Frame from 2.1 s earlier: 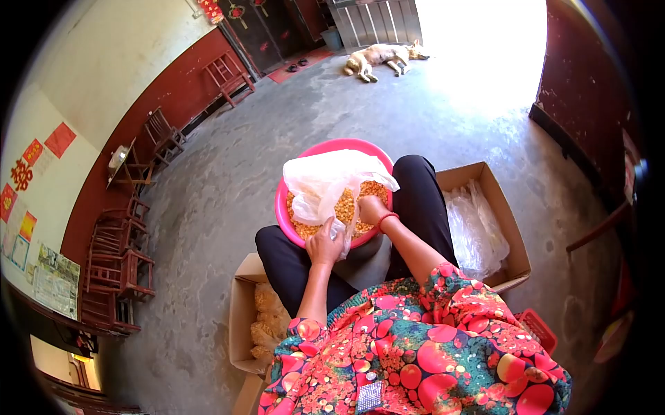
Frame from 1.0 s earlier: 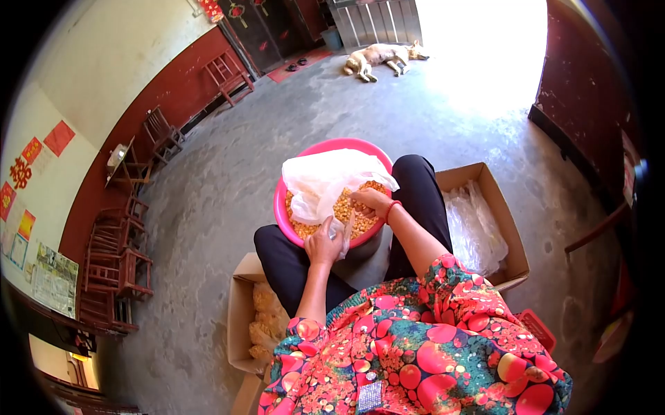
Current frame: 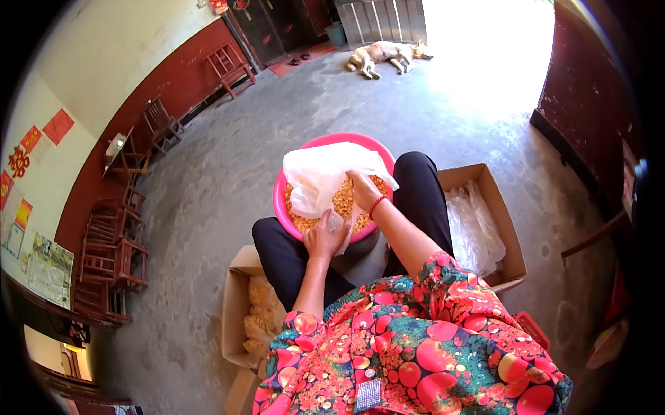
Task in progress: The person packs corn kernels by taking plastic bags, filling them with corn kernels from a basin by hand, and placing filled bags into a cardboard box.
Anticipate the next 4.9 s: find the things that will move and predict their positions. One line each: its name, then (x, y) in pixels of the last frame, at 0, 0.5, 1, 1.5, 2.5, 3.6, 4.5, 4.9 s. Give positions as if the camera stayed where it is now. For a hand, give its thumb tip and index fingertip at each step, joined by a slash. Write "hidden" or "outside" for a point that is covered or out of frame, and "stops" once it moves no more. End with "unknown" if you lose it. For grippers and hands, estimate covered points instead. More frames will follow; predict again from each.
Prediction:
right hand: (350, 171)/(343, 167) (365, 207)/(368, 203) (359, 228)/(362, 223) (354, 218)/(356, 221) (360, 176)/(354, 177) (352, 233)/(355, 226) (362, 181)/(357, 185) (363, 175)/(358, 174)

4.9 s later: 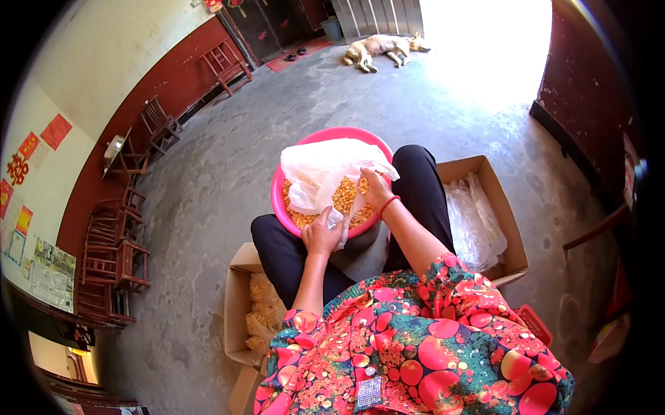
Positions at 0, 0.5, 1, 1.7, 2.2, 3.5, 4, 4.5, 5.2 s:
right hand: (361, 169)/(356, 168) (365, 210)/(369, 205) (351, 225)/(354, 219) (347, 190)/(346, 195) (358, 175)/(354, 179) (357, 225)/(359, 221) (348, 207)/(352, 212) (355, 180)/(350, 183) (355, 174)/(352, 177)

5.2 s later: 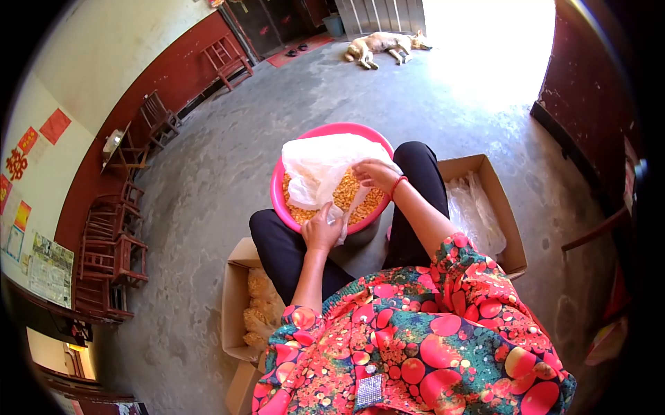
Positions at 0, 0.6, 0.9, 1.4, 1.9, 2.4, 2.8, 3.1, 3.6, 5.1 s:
white plastic bag: (330, 169) (331, 170) (331, 169) (331, 169) (322, 171) (319, 174) (310, 181) (318, 181) (314, 172) (323, 134)
left hand: (340, 217)/(330, 203) (337, 217)/(330, 203) (337, 221)/(333, 208) (352, 231)/(325, 200) (351, 234)/(338, 214) (343, 228)/(340, 217) (348, 235)/(325, 211) (331, 229)/(329, 219) (278, 188)/(275, 178) (278, 135)/(277, 121)
right hand: (356, 169)/(352, 172) (353, 203)/(355, 201) (354, 202)/(355, 201) (352, 203)/(355, 202) (353, 205)/(355, 205) (354, 205)/(354, 206) (372, 179)/(363, 159) (385, 168)/(381, 146) (361, 103)/(349, 88) (339, 77)/(333, 77)

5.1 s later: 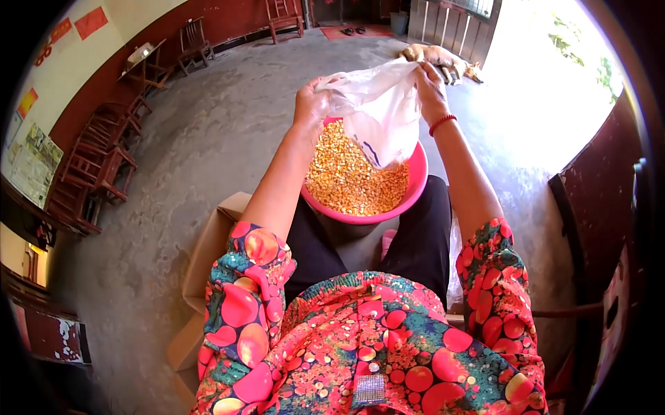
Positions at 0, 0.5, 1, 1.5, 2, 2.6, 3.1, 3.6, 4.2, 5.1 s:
white plastic bag: (378, 112) (365, 152) (376, 133) (371, 145) (372, 142) (370, 145) (374, 141) (380, 150) (376, 152) (365, 154)
left hand: (335, 93)/(339, 79) (333, 157)/(332, 150) (340, 126)/(342, 116) (339, 144)/(327, 124) (341, 149)/(344, 140) (330, 152)/(334, 145) (348, 143)/(341, 153) (340, 153)/(341, 145) (338, 164)/(340, 159) (337, 160)/(343, 165)
right hand: (415, 66)/(409, 64) (420, 137)/(416, 127) (372, 183)/(364, 164) (376, 178)/(373, 171) (373, 111)/(366, 108) (393, 178)/(388, 162) (360, 188)/(361, 192) (348, 204)/(350, 204) (367, 174)/(362, 180) (371, 154)/(363, 158)

